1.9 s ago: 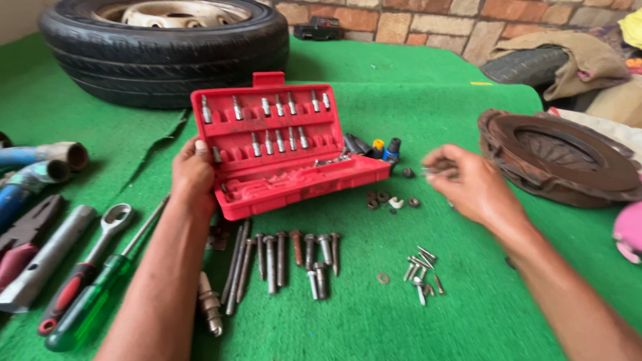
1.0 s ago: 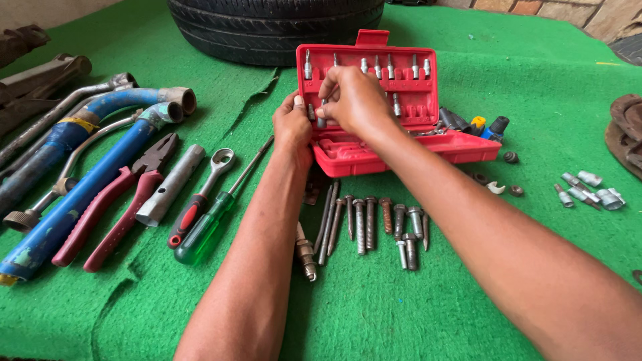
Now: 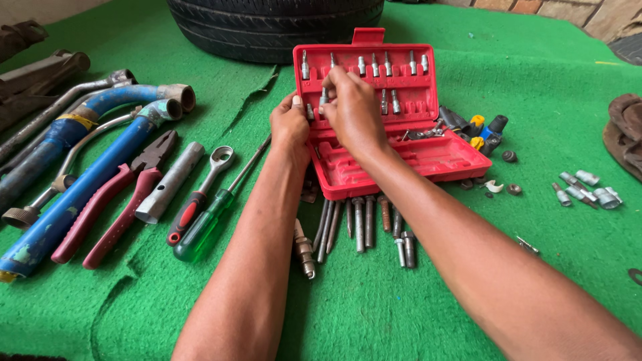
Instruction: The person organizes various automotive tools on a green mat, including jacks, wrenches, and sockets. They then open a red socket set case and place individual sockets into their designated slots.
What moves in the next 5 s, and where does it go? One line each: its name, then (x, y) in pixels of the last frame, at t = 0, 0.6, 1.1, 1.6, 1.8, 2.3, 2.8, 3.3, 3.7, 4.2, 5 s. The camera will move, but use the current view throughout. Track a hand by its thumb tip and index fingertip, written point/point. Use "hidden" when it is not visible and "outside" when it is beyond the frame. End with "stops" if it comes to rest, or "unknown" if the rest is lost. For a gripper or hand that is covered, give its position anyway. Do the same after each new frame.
red socket set case: (379, 122) (380, 123) (378, 119) (372, 121) (370, 117) (364, 110) (360, 108) (349, 110) (357, 108) (360, 111) (368, 114)
short chrome socket: (587, 178) (587, 178) (587, 178) (587, 178) (587, 178) (587, 178) (588, 168) (566, 130) (464, 90) (333, 121) (322, 66)
left hand: (298, 95)/(308, 89) (298, 97)/(307, 90) (300, 94)/(309, 86) (316, 103)/(309, 91) (320, 106)/(310, 90) (316, 107)/(306, 91) (315, 104)/(305, 88) (307, 108)/(298, 89) (310, 104)/(301, 85) stops
right hand: (323, 106)/(328, 87) (325, 101)/(322, 104) (322, 112)/(322, 113) (322, 98)/(318, 88) (368, 82)/(365, 43) (592, 172)/(589, 157) (580, 176)/(575, 160) (552, 135)/(544, 136) (455, 94)/(449, 85) (331, 118)/(331, 110) (322, 66)/(329, 62)

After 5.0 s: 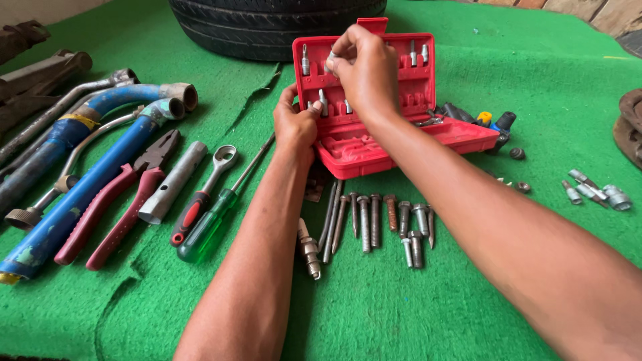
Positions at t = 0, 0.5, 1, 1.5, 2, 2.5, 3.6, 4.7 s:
red socket set case: (376, 112) (379, 112) (375, 111) (376, 115) (376, 113) (375, 109) (366, 113) (357, 112)
short chrome socket: (330, 63) (316, 52) (358, 119) (356, 151) (329, 149) (348, 172) (339, 172) (339, 172)
small chrome bit socket: (586, 192) (586, 192) (586, 192) (586, 192) (586, 192) (586, 192) hidden (575, 180)
left hand: (321, 103)/(309, 85) (323, 105)/(310, 84) (319, 100)/(306, 81) (320, 99)/(309, 83) (319, 97)/(308, 82) (321, 94)/(308, 79) (316, 95)/(302, 80) (310, 94)/(297, 79)
right hand: (331, 63)/(338, 59) (312, 51)/(319, 45) (357, 112)/(356, 106) (354, 145)/(357, 139) (330, 147)/(340, 144) (349, 168)/(354, 161) (572, 166)/(571, 150) (561, 171)/(561, 158)

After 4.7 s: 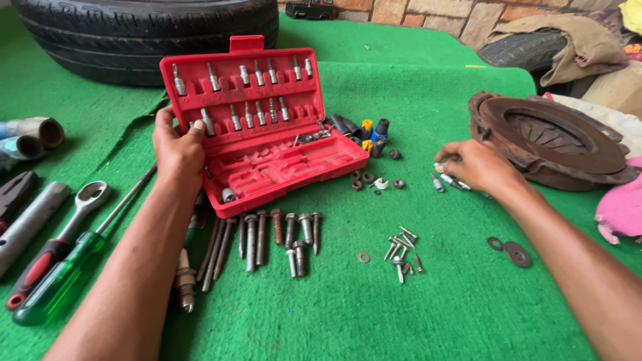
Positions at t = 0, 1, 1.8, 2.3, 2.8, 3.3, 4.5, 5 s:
red socket set case: (256, 134) (268, 130) (270, 132) (266, 133) stops
small chrome bit socket: (447, 178) (203, 139) (215, 136) (206, 129) (210, 129) (214, 126) (288, 180) (268, 181)
right hand: (440, 170)/(440, 159) (212, 145)/(210, 134) (216, 133)/(220, 119) (211, 138)/(207, 122) (216, 141)/(210, 118) (213, 137)/(215, 118) (293, 185)/(291, 179) (266, 179)/(271, 172)

